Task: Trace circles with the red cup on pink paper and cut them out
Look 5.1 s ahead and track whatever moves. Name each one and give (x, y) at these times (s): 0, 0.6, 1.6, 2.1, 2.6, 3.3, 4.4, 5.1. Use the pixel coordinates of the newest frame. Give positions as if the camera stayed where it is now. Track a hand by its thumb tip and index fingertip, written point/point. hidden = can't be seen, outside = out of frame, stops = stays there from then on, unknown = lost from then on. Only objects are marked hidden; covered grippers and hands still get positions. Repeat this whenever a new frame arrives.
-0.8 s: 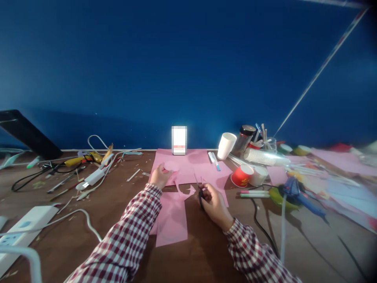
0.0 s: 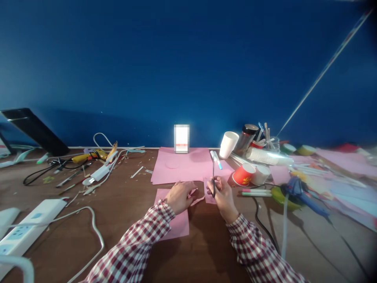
black-handled scissors: (213, 181) (202, 189) (195, 184) (203, 185) (196, 183) (185, 180) stops
curved pink paper scrap: (197, 199) (193, 191) (191, 195) (191, 199) stops
left hand: (195, 194)/(198, 193) (196, 193)/(197, 188) (186, 189)/(186, 188) (168, 188)/(167, 182) (159, 184)/(161, 185) (145, 176)/(139, 167) (161, 185)/(166, 183) (155, 176)/(154, 170)
right hand: (208, 181)/(210, 179) (202, 191)/(205, 195) (198, 192)/(199, 186) (207, 191)/(208, 188) (154, 175)/(156, 176) (127, 170)/(128, 169) (168, 169)/(174, 162) (163, 166)/(169, 160)

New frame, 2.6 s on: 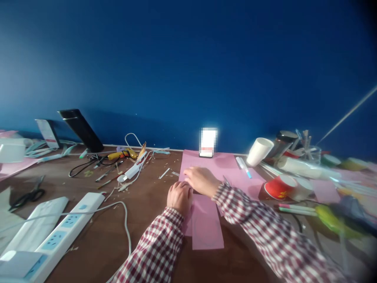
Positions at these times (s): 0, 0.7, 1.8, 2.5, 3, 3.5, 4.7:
pink paper circle: hidden hidden (199, 168) (199, 171) (169, 171) stops
left hand: (189, 188)/(191, 190) (179, 179)/(173, 169) (191, 189)/(197, 188) (186, 180)/(184, 173) (168, 172)/(166, 173) (165, 173)/(164, 173) (165, 173)/(164, 173)
right hand: (186, 179)/(187, 179) (156, 171)/(156, 169) (193, 173)/(198, 165) (191, 169)/(195, 163) (178, 178)/(182, 173) (180, 183)/(183, 184) (184, 182)/(183, 183)

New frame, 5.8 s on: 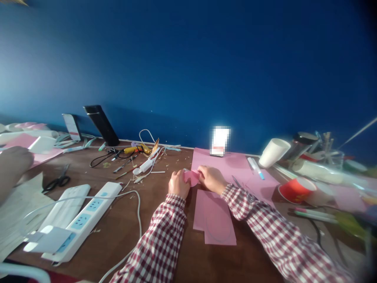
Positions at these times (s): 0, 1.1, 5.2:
pink paper piece with traced circle: (219, 219) (220, 221) (229, 190)
left hand: (187, 179)/(185, 171) (212, 190)/(212, 192) unknown
right hand: (200, 174)/(200, 175) (223, 217)/(223, 202) (237, 181)/(232, 177)

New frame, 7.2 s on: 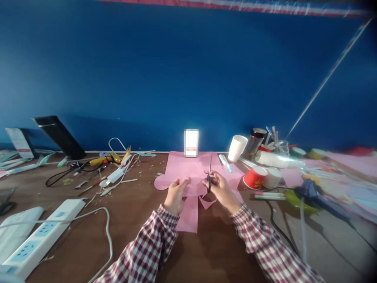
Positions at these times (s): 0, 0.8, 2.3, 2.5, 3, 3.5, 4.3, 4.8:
black-handled scissors: (210, 179) (216, 178) (200, 192) stops
pink paper piece with traced circle: (194, 183) (199, 181) (185, 175) (184, 175) (187, 175) stops
left hand: (192, 177)/(189, 179) (202, 188)/(202, 185) (187, 179)/(187, 185) (187, 179)/(186, 181) (189, 182)/(191, 183) stops
right hand: (205, 179)/(206, 173) (209, 180)/(213, 176) (196, 195)/(193, 192) stops

